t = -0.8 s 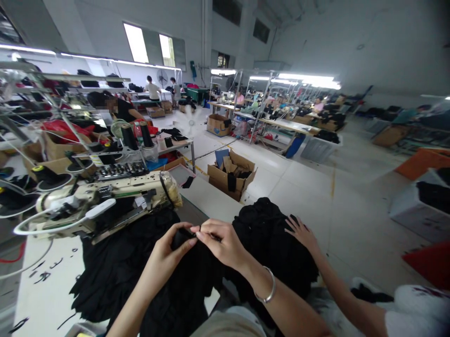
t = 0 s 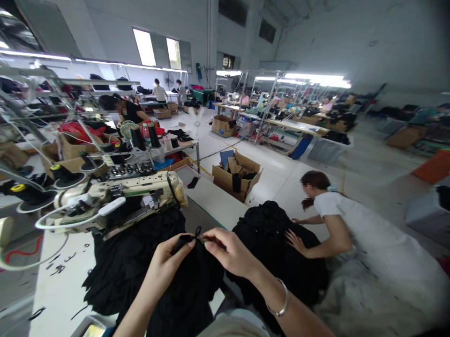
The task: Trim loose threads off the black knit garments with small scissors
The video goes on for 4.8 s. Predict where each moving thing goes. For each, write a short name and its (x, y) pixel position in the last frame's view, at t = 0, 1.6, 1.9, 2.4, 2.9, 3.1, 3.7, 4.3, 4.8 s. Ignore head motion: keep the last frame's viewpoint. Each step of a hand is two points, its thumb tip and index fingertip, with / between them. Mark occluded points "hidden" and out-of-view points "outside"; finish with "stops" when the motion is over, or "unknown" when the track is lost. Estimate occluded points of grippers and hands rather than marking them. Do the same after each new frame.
small thread scissors: (209, 240) (250, 237) (245, 239) (235, 242) (223, 246) (218, 248) (227, 245) (238, 242) (220, 265)
black knit garment: hidden (194, 282) (185, 286) (191, 266) (199, 254) (200, 252) (211, 245) (209, 274) (200, 283)
left hand: (196, 242)/(199, 237) (185, 273)/(187, 271) (180, 254)/(183, 251) (186, 240)/(186, 231) (186, 225)/(187, 226) (196, 222)/(196, 219) (196, 252)/(189, 230) (208, 240)/(209, 241) (207, 246)/(205, 247)
right hand: (207, 242)/(201, 241) (238, 238)/(238, 235) (197, 272)/(196, 247) (208, 244)/(212, 237) (242, 243)/(237, 239) (225, 250)/(218, 247) (227, 238)/(222, 220) (222, 245)/(214, 233) (218, 251)/(199, 238)

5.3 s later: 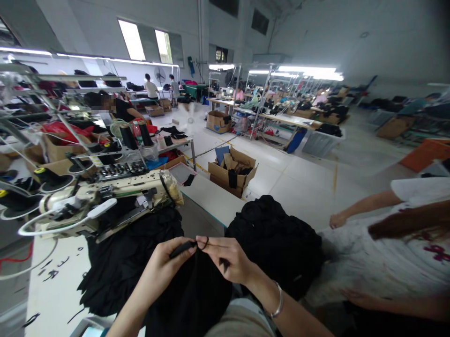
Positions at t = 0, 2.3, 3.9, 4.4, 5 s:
black knit garment: hidden (191, 273) (161, 265) (130, 285) (149, 273)
left hand: (195, 247)/(199, 244) (185, 293)/(189, 289) (126, 247)/(143, 221) unknown
right hand: (214, 254)/(199, 252) (247, 216)/(241, 216) (190, 269)/(189, 262) outside (160, 260)/(153, 238)

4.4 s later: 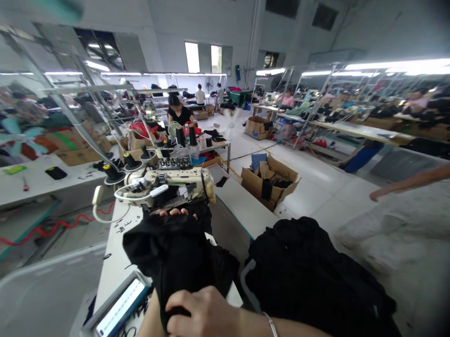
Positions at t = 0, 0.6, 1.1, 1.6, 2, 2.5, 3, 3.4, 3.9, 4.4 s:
small thread scissors: hidden hidden (197, 264) (192, 253) (194, 260) (179, 263) (167, 271) (169, 270) (209, 227) (231, 203)
black knit garment: (176, 257) (190, 253) (173, 296) (170, 283) (177, 289) (173, 299) (174, 299) (177, 296) (221, 255) hidden
right hand: outside/(175, 327) (201, 246)/(197, 225) (182, 280)/(168, 267) (181, 256)/(167, 252) (186, 255)/(175, 258) (181, 263)/(180, 265) (176, 270)/(177, 273) (176, 267)/(177, 274) (238, 239)/(244, 242) (212, 208)/(214, 209)

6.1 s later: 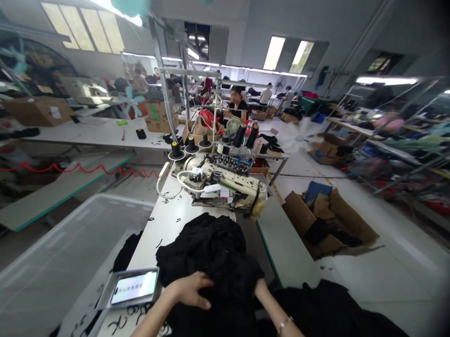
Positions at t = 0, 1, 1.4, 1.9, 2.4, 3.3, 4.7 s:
small thread scissors: hidden hidden hidden (235, 295) (251, 304) (250, 245) (238, 268)
black knit garment: hidden hidden hidden (203, 316) (219, 309) (234, 280) (231, 326)
left hand: (208, 310)/(217, 282) (172, 272)/(165, 248) (128, 308)/(136, 269) (195, 315)/(192, 272) (207, 282)/(209, 271) (236, 289)/(234, 268) (213, 323)/(231, 319)

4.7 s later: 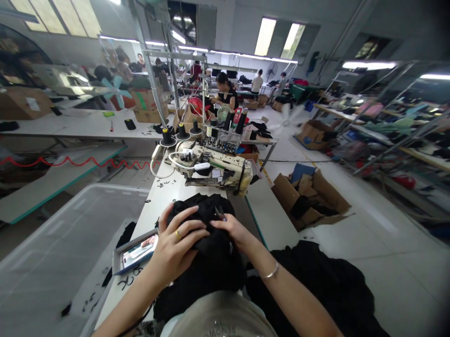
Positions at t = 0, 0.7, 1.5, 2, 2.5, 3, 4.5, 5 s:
small thread scissors: (220, 214) (237, 252) (229, 238) (230, 230) (215, 241) (211, 244) hidden hidden
black knit garment: (212, 245) (209, 270) (210, 260) (210, 260) (206, 270) (203, 274) hidden hidden
black knit garment: hidden hidden hidden hidden hidden hidden (210, 230) (235, 235)
left hand: (198, 241)/(211, 237) (211, 243)/(203, 260) (210, 242)/(214, 235) (206, 242)/(210, 237) (205, 248)/(207, 248) (206, 254)/(210, 249) (222, 227)/(221, 220) (227, 223)/(228, 227)
right hand: (210, 222)/(205, 219) (221, 245)/(219, 246) (212, 235)/(213, 241) (215, 226)/(216, 234) (223, 245)/(214, 243) (216, 248)/(210, 249) unknown

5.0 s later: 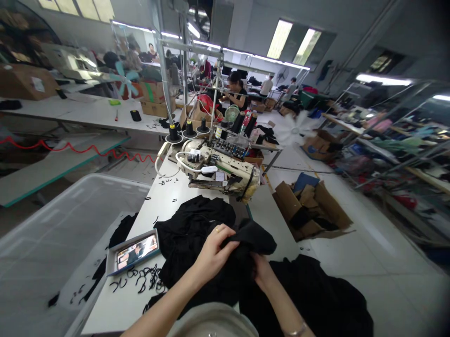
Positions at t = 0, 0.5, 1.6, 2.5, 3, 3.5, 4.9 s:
small thread scissors: hidden hidden (236, 260) (251, 259) (257, 254) (249, 255) (226, 255)
black knit garment: (243, 251) (240, 253) (213, 262) (227, 279) (222, 278) (223, 283) (210, 289)
left hand: (236, 239)/(236, 243) (232, 267)/(231, 251) (201, 241)/(207, 224) (227, 257)/(236, 247) (223, 252)/(217, 257) (221, 262)/(222, 265) (214, 256)/(215, 250)
right hand: (244, 242)/(241, 245) (251, 248)/(252, 253) (227, 258)/(226, 264) (237, 256)/(236, 264) (240, 249)/(240, 256) (233, 250)/(238, 258) (228, 262)/(220, 256)

